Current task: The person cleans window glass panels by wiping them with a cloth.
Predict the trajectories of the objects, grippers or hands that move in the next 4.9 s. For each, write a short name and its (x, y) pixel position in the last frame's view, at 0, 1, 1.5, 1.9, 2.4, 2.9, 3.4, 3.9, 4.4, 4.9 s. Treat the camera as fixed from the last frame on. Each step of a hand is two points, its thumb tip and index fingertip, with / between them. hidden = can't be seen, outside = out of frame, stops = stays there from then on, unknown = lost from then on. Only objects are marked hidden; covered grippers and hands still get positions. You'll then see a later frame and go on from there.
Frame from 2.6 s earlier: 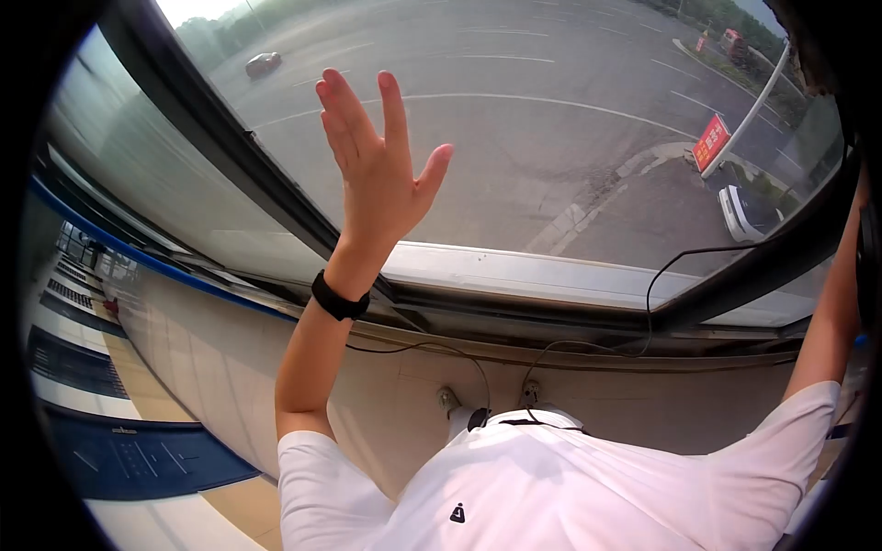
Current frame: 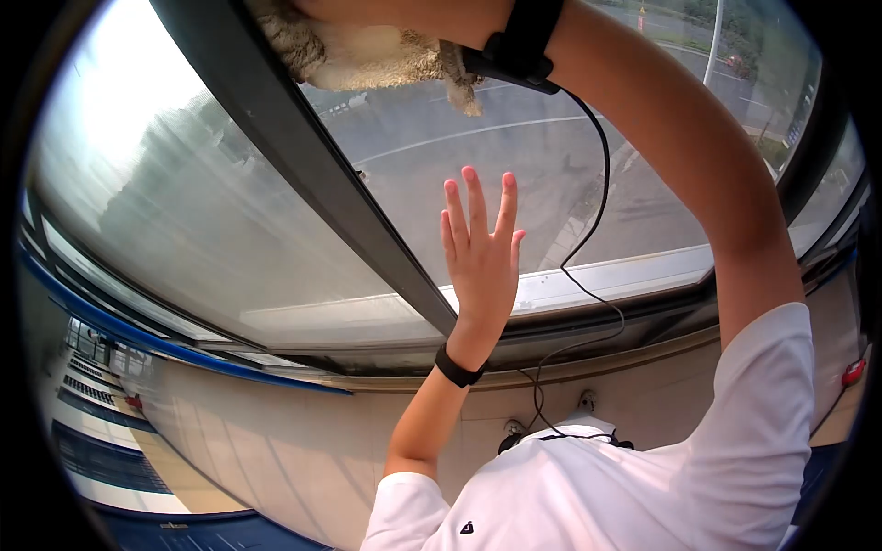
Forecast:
gray-brown cleaning cloth: (372, 55) (445, 139) (572, 120) (710, 136) (775, 163) (798, 146) hidden hidden outside (799, 75)
left hand: (519, 233)/(510, 177) (473, 197)/(403, 144) (588, 160)/(516, 97) (718, 175)/(690, 119) (780, 195)/(775, 160) (800, 174)/(803, 140) unknown
right hand: outside (404, 194)/(364, 154) (533, 159)/(500, 100) (702, 165)/(691, 123) (771, 173)/(770, 154) (793, 155)/(795, 129) unknown

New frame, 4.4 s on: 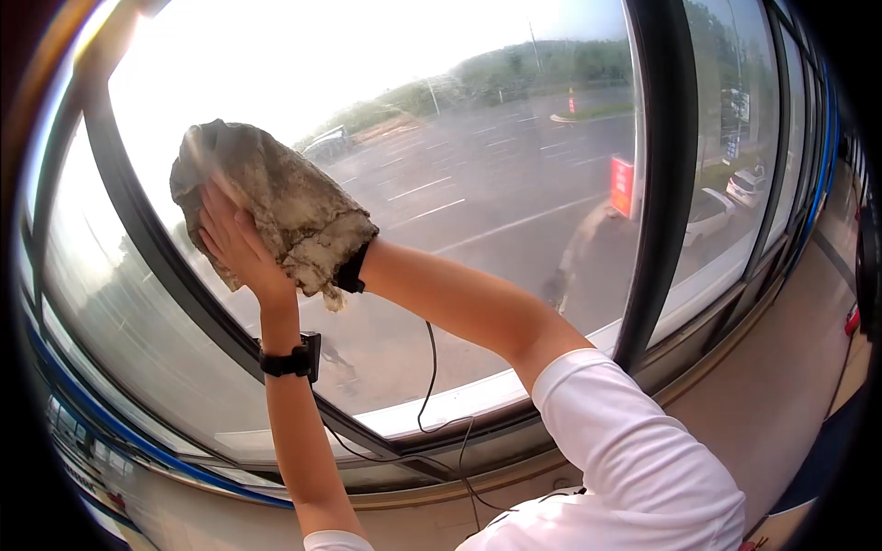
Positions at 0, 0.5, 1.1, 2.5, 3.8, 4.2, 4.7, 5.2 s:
gray-brown cleaning cloth: (269, 207) (496, 150) (645, 163) (508, 331) (484, 314) (602, 278) (527, 298) (308, 399)
left hand: (237, 212)/(214, 178) (481, 124)/(447, 79) (655, 163)/(637, 126) (511, 369)/(487, 345) (486, 332)/(474, 314) (599, 298)/(595, 293) (526, 350)/(507, 319) (316, 421)/(284, 412)
right hand: (254, 245)/(247, 201) (473, 133)/(460, 82) (637, 152)/(632, 119) (496, 371)/(488, 352) (484, 347)/(477, 329) (586, 315)/(601, 321) (517, 369)/(512, 362) (302, 420)/(288, 407)

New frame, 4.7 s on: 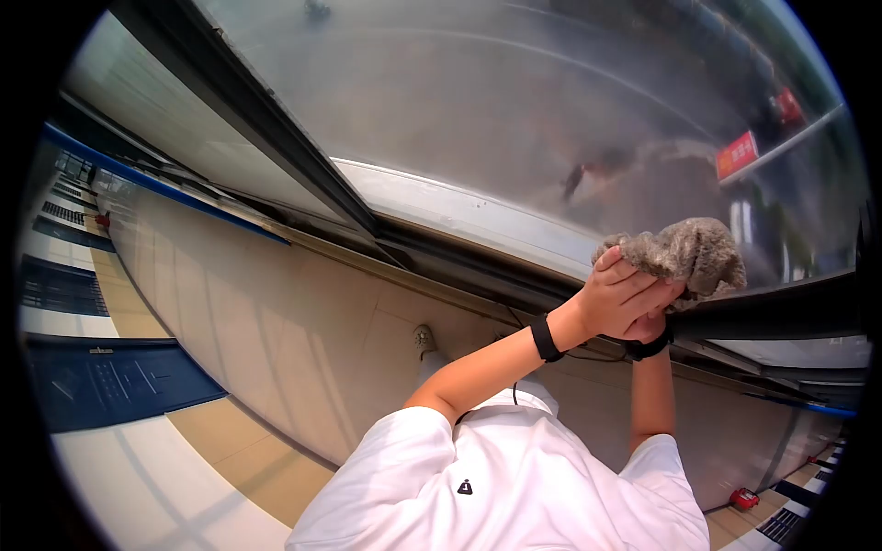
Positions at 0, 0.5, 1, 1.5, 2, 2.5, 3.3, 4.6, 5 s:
gray-brown cleaning cloth: (678, 259) (380, 176) (396, 215) (524, 251) (605, 196) (675, 133) (511, 233) (402, 226) (411, 250)
left hand: (650, 309)/(666, 277) (379, 208)/(339, 177) (377, 225)/(367, 205) (520, 276)/(514, 269) (587, 242)/(596, 187) (656, 195)/(696, 137) (487, 262)/(498, 222) (316, 256)/(324, 236) (332, 276)/(333, 246)
right hand: (608, 288)/(609, 277) (360, 198)/(349, 174) (384, 219)/(384, 202) (503, 271)/(503, 267) (572, 210)/(593, 181) (612, 149)/(654, 118) (479, 242)/(493, 226) (379, 228)/(393, 218) (399, 270)/(407, 248)

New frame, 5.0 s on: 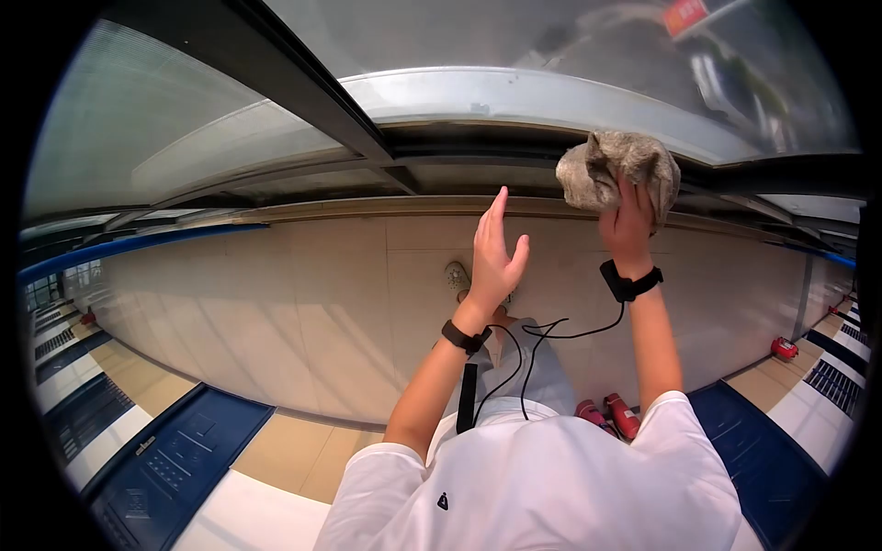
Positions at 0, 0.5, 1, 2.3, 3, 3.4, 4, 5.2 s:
gray-brown cleaning cloth: (619, 174) (491, 214) (471, 161) (443, 156) (444, 174) (458, 187) (498, 160) (559, 157)
left hand: (518, 236)/(510, 193) (442, 226)/(437, 205) (432, 170)/(422, 170) (437, 152)/(429, 150) (441, 181)/(437, 185) (459, 190)/(452, 193) (492, 154)/(486, 149) (553, 157)/(555, 150)
right hand: (607, 201)/(610, 171) (495, 222)/(503, 215) (473, 154)/(478, 148) (445, 157)/(444, 149) (450, 185)/(443, 177) (470, 199)/(467, 191) (511, 155)/(525, 147) (565, 160)/(578, 151)

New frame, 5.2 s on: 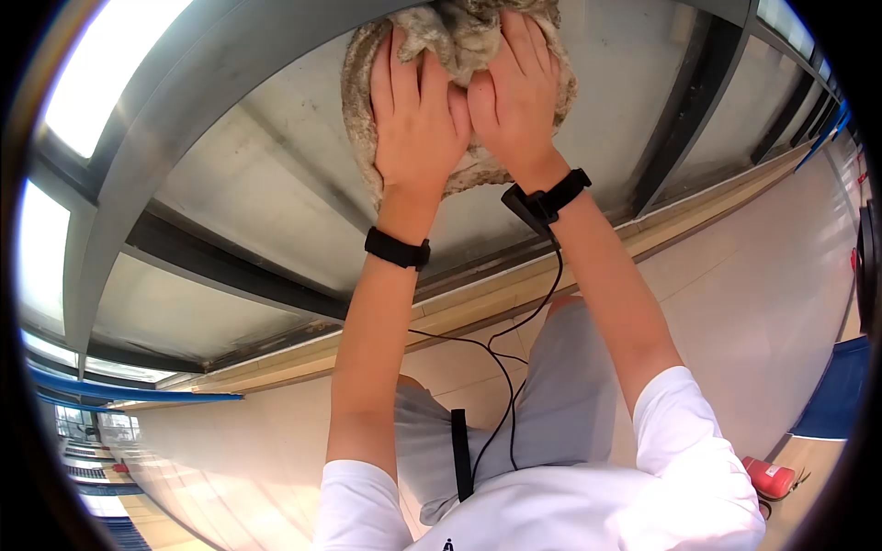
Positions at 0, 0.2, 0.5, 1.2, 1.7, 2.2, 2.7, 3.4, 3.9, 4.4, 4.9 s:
gray-brown cleaning cloth: (458, 83) (455, 100) (467, 118) (469, 145) (496, 225) (515, 243) (542, 217) (609, 126) (594, 207) (664, 63) (618, 168)
left hand: (452, 95)/(436, 70) (460, 81)/(442, 64) (473, 109)/(452, 62) (457, 164)/(447, 159) (485, 245)/(477, 237) (497, 270)/(506, 242) (528, 236)/(538, 203) (595, 138)/(596, 117) (571, 226)/(587, 209) (666, 75)/(674, 37) (622, 179)/(636, 144)
right hand: (476, 79)/(478, 31) (481, 76)/(492, 23) (487, 99)/(503, 48) (487, 140)/(495, 102) (511, 243)/(520, 234) (520, 259)/(532, 249) (546, 207)/(558, 188) (610, 116)/(627, 91) (600, 209)/(622, 189) (667, 48)/(677, 33) (627, 153)/(622, 151)

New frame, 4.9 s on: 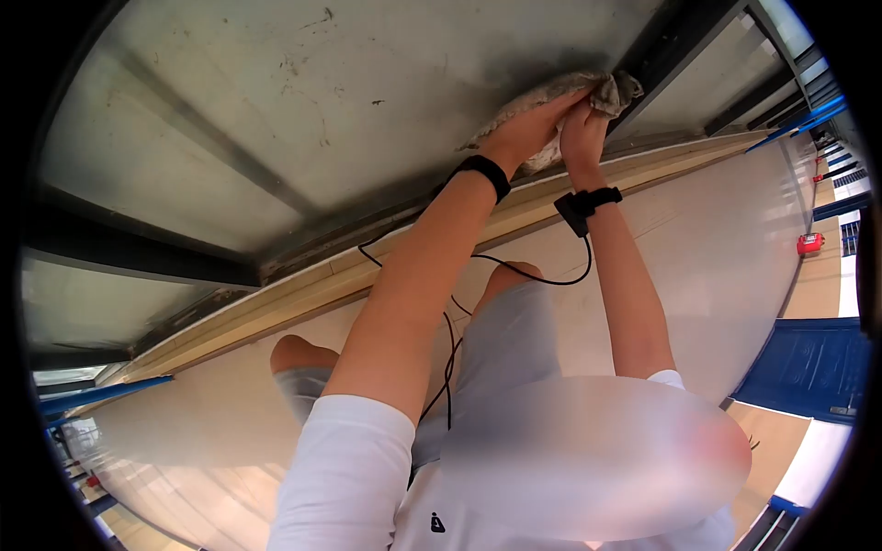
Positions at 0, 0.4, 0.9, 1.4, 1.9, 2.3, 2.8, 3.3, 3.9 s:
gray-brown cleaning cloth: (565, 110) (513, 167) (492, 181) (446, 194) (357, 229) (295, 263) (319, 257) (412, 223) (679, 167)
left hand: (569, 123)/(591, 86) (520, 188)/(526, 163) (496, 207)/(493, 182) (451, 221)/(450, 203) (361, 258)/(357, 236) (294, 292)/(279, 275) (329, 274)/(319, 263) (426, 242)/(413, 230) (663, 278)/(634, 219)
right hand: (577, 96)/(570, 95) (534, 174)/(541, 169) (510, 182)/(520, 179) (454, 195)/(470, 196) (367, 243)/(379, 244) (296, 287)/(296, 282) (329, 268)/(328, 266) (416, 229)/(418, 224) (727, 304)/(742, 187)

